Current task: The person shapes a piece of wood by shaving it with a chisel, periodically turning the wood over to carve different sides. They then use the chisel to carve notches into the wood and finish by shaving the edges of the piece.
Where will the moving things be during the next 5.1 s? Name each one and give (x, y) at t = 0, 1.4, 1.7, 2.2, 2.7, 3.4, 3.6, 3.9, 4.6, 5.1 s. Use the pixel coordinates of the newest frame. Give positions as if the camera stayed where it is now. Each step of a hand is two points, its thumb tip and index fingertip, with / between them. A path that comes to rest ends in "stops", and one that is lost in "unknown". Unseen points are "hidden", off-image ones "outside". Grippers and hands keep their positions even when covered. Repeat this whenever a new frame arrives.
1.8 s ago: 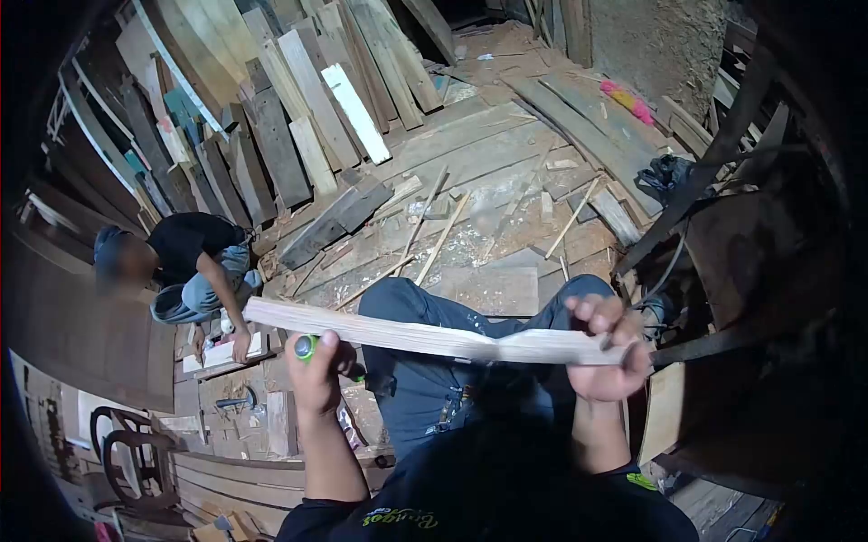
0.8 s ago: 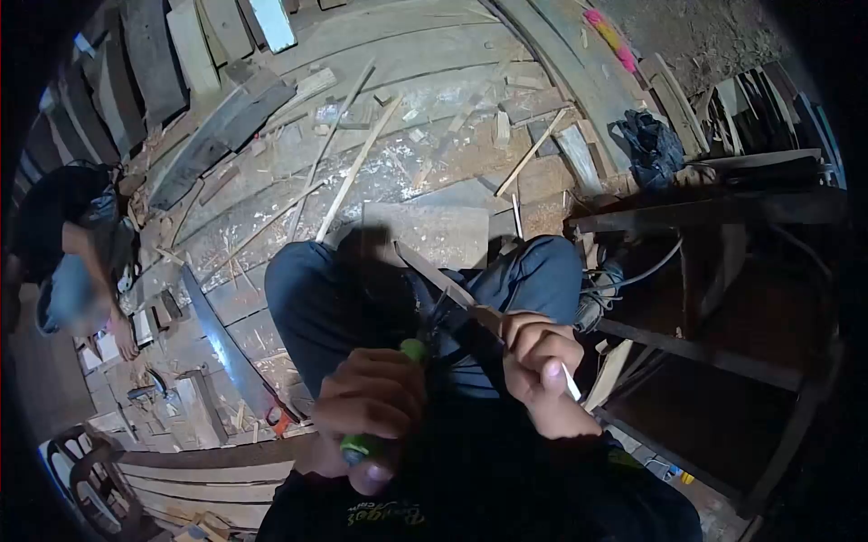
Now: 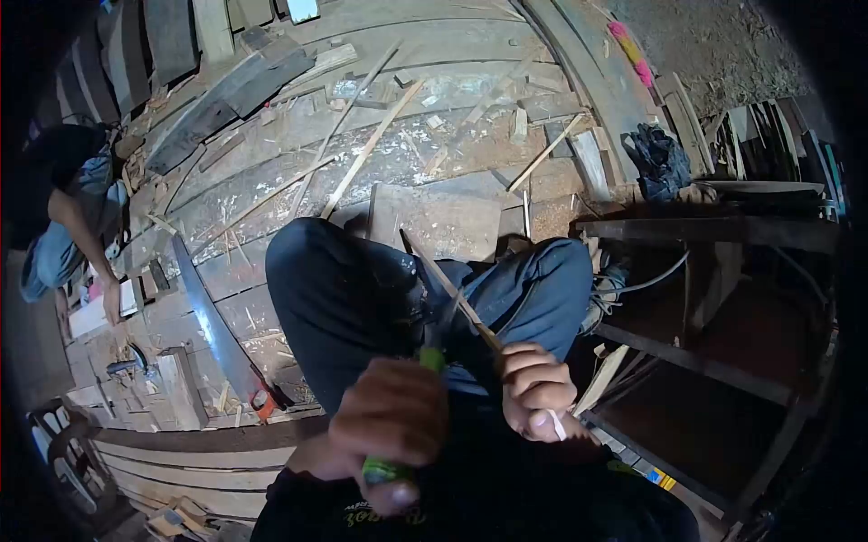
notched pale wooden slat: (471, 313) (446, 316) (447, 314) (455, 332) (454, 333) (455, 328) (461, 329) (457, 320) (456, 320) (453, 366)
chisel with green and black handle: (429, 362) (452, 419) (460, 416) (429, 377) (440, 381) (430, 369) (421, 375) (409, 353) (386, 304) (311, 342)
left hand: (422, 491)/(430, 458) outside/(474, 510) (476, 538)/(477, 508) (468, 491)/(462, 464) (491, 503)/(481, 466) (464, 484)/(459, 452) (438, 500)/(439, 465) (417, 466)/(423, 432) (412, 319)/(418, 315) (235, 382)/(227, 317)
right hand: (541, 416)/(527, 400) (515, 427)/(511, 409) (522, 421)/(509, 409) (510, 427)/(504, 410) (510, 433)/(505, 413) (519, 428)/(515, 411) (523, 421)/(516, 405) (530, 421)/(525, 406) (528, 424)/(526, 405) (448, 455)/(471, 441)

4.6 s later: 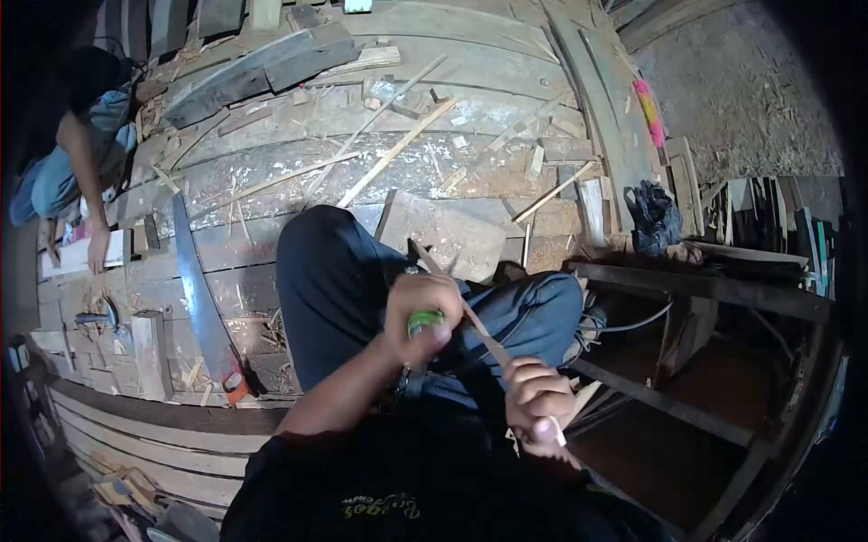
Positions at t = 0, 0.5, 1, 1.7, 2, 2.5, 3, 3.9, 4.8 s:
notched pale wooden slat: (481, 331) (468, 373) (442, 356) (439, 366) (443, 364) (449, 361) (452, 362) (466, 365) (469, 364)
chisel with green and black handle: (420, 306) (376, 330) (472, 414) (389, 427) (391, 435) (394, 430) (411, 438) (418, 436) (423, 381)
left hand: (448, 323)/(446, 321) (296, 362)/(288, 290) (460, 488)/(412, 432) (383, 456)/(382, 409) (385, 464)/(387, 415) (394, 462)/(386, 419) (404, 463)/(410, 412) (412, 458)/(419, 409) (421, 401)/(419, 361)
right hand: (541, 429)/(531, 415) (451, 457)/(474, 446) (415, 466)/(413, 462) (410, 475)/(419, 457) (415, 477)/(425, 457) (425, 468)/(435, 453) (425, 467)/(433, 454) (437, 467)/(453, 454) (447, 466)/(461, 451)

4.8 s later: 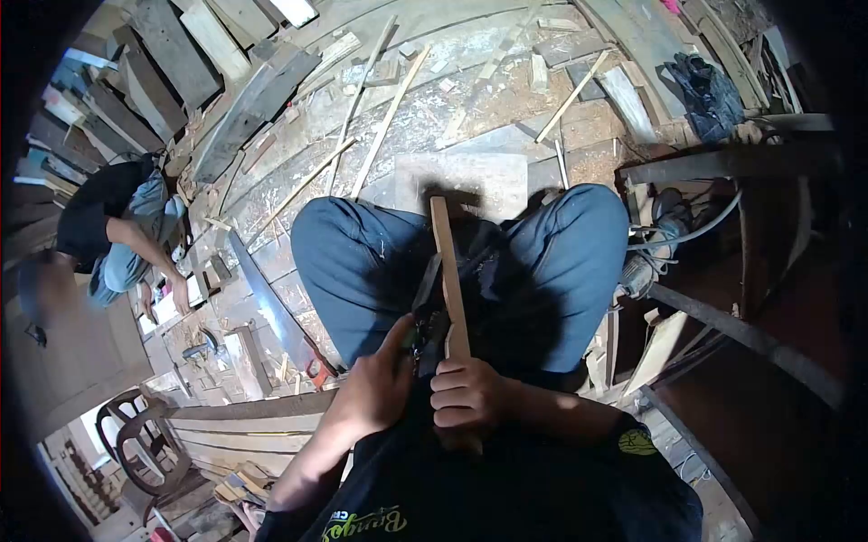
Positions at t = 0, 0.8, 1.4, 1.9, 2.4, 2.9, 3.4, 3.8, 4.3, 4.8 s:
notched pale wooden slat: (456, 314) (483, 309) (482, 310) (480, 311) (483, 313) (476, 311) (473, 316) (476, 309) (492, 299) (479, 301)
chisel with green and black handle: (408, 339) (444, 290) (440, 326) (441, 309) (440, 305) (438, 288) (438, 304) (470, 317) (424, 338) (439, 372)
left hand: (405, 360)/(405, 319) (443, 310)/(441, 269) (438, 352)/(437, 307) (441, 329)/(437, 289) (439, 329)/(433, 287) (438, 305)/(433, 269) (438, 329)/(432, 287) (468, 335)/(469, 299) (416, 363)/(412, 310) (436, 398)/(433, 344)
right hand: (435, 429)/(449, 414) (467, 405)/(486, 396) (471, 399)/(494, 400) (479, 401)/(495, 397) (492, 403)/(502, 391) (473, 401)/(490, 399) (469, 404)/(488, 401) (472, 407)/(490, 399) (546, 377)/(542, 367) (528, 383)/(524, 372)

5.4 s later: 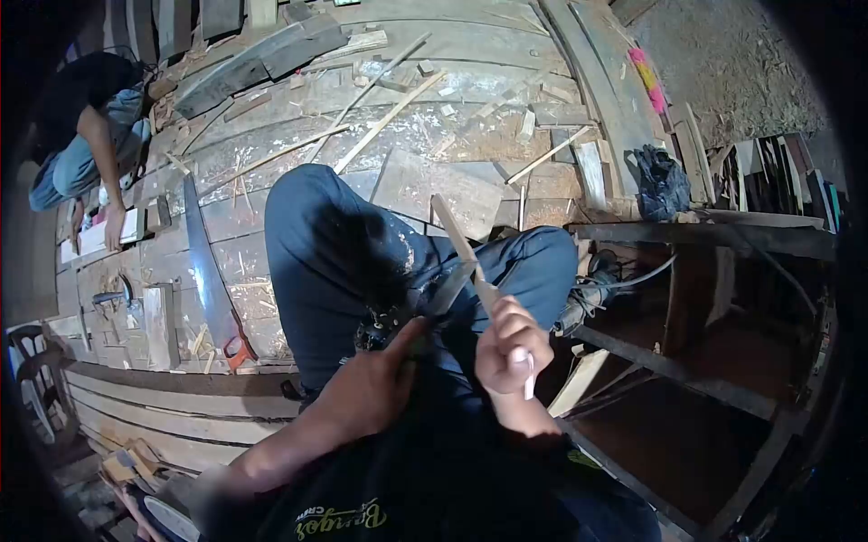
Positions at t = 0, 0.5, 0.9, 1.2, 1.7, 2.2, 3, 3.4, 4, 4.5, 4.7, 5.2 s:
notched pale wooden slat: (481, 280) (441, 297) (437, 303) (430, 307) (438, 300) (444, 300) (451, 297) (457, 295) (456, 292) (454, 289) (458, 285) (462, 290)
chisel with green and black handle: (416, 340) (392, 333) (389, 341) (389, 338) (398, 319) (407, 317) (402, 321) (409, 325) (414, 303) (423, 273) (423, 293) (425, 303)
left hand: (411, 369)/(414, 317) (386, 354)/(388, 308) (375, 371)/(377, 325) (378, 368)/(382, 324) (386, 345)/(390, 303) (397, 342)/(404, 303) (395, 339)/(412, 294) (404, 344)/(414, 301) (409, 323)/(416, 280) (420, 289)/(423, 253) (417, 312)/(426, 271) (422, 319)/(429, 277)
right hand: (520, 352)/(504, 349) (417, 387)/(439, 383) (407, 396)/(425, 391) (392, 409)/(405, 394) (391, 403)/(401, 389) (394, 400)/(404, 387) (399, 396)/(413, 384) (406, 393)/(417, 380) (401, 391)/(417, 378) (398, 389)/(410, 374) (409, 395)/(417, 376) (408, 393)/(423, 376)

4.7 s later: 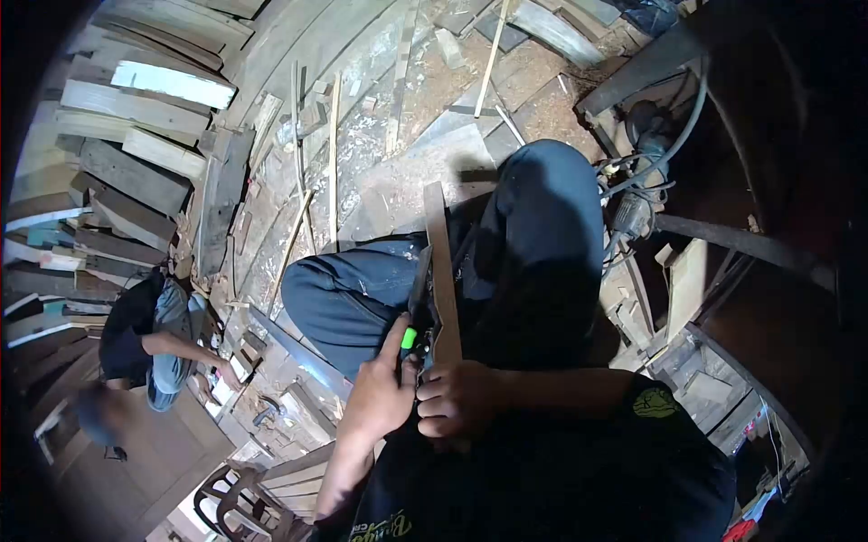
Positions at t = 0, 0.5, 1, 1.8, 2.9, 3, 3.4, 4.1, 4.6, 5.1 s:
notched pale wooden slat: (445, 304) (448, 310) (446, 302) (443, 300) (352, 330) (324, 328) (206, 304) (186, 342) outside (327, 103)
chisel with green and black handle: (408, 337) (414, 347) (405, 318) (412, 272) (294, 312) (271, 317) (231, 340) (174, 348) (255, 335) (265, 303)
left hand: (411, 360)/(402, 314) (417, 364)/(407, 319) (405, 335)/(399, 292) (415, 286)/(405, 249) (342, 334)/(326, 306) (324, 343)/(302, 311) (295, 371)/(253, 341) (211, 365)/(187, 340) (274, 336)/(264, 327) (279, 296)/(278, 294)
right hand: (434, 436)/(428, 421) (434, 434)/(438, 417) (439, 434)/(439, 419) (432, 435)/(428, 419) (436, 446)/(433, 443) (422, 444)/(420, 443) (415, 481)/(376, 481) (299, 402)/(303, 406) (380, 291)/(362, 187) (372, 284)/(415, 300)

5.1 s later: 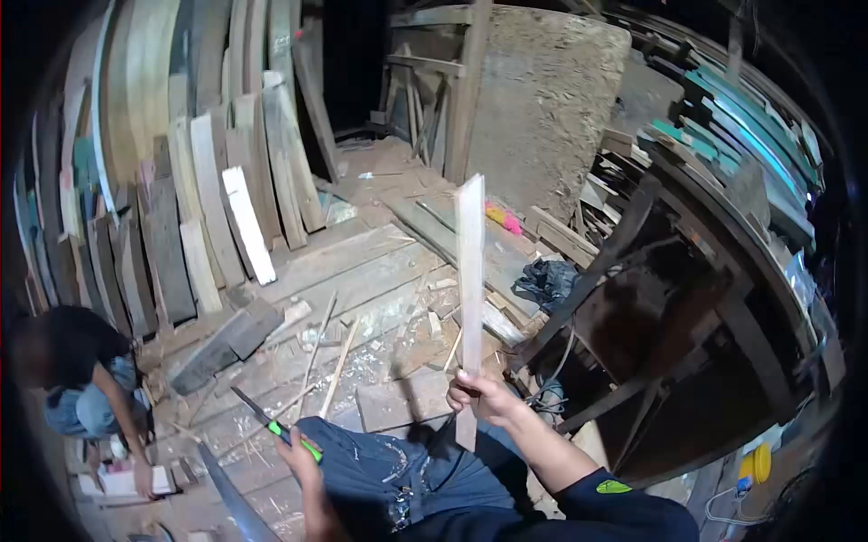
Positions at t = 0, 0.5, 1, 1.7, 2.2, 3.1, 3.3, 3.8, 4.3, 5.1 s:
notched pale wooden slat: (471, 314) (450, 319) (436, 308) (421, 420) (423, 419) (423, 416) (432, 404) (441, 418) (410, 396) (437, 414)
chisel with green and black handle: (275, 428) (275, 428) (273, 428) (416, 456) (425, 457) (411, 450) (396, 456) (387, 467) (367, 468) (409, 475)
left hand: (293, 428)/(289, 429) (293, 429)/(286, 425) (288, 428)/(288, 427) (420, 466)/(407, 440) (429, 465)/(423, 443) (414, 460)/(405, 440) (404, 465)/(394, 445) (395, 477)/(384, 454) (375, 478)/(363, 452) (444, 531)/(438, 482)
right hand: (459, 371)/(466, 386) (433, 361)/(446, 376) (445, 357)/(441, 374) (422, 429)/(422, 435) (426, 434)/(417, 441) (423, 445)/(421, 419) (444, 435)/(430, 403) (490, 392)/(462, 422) (424, 378)/(416, 364) (474, 417)/(482, 429)

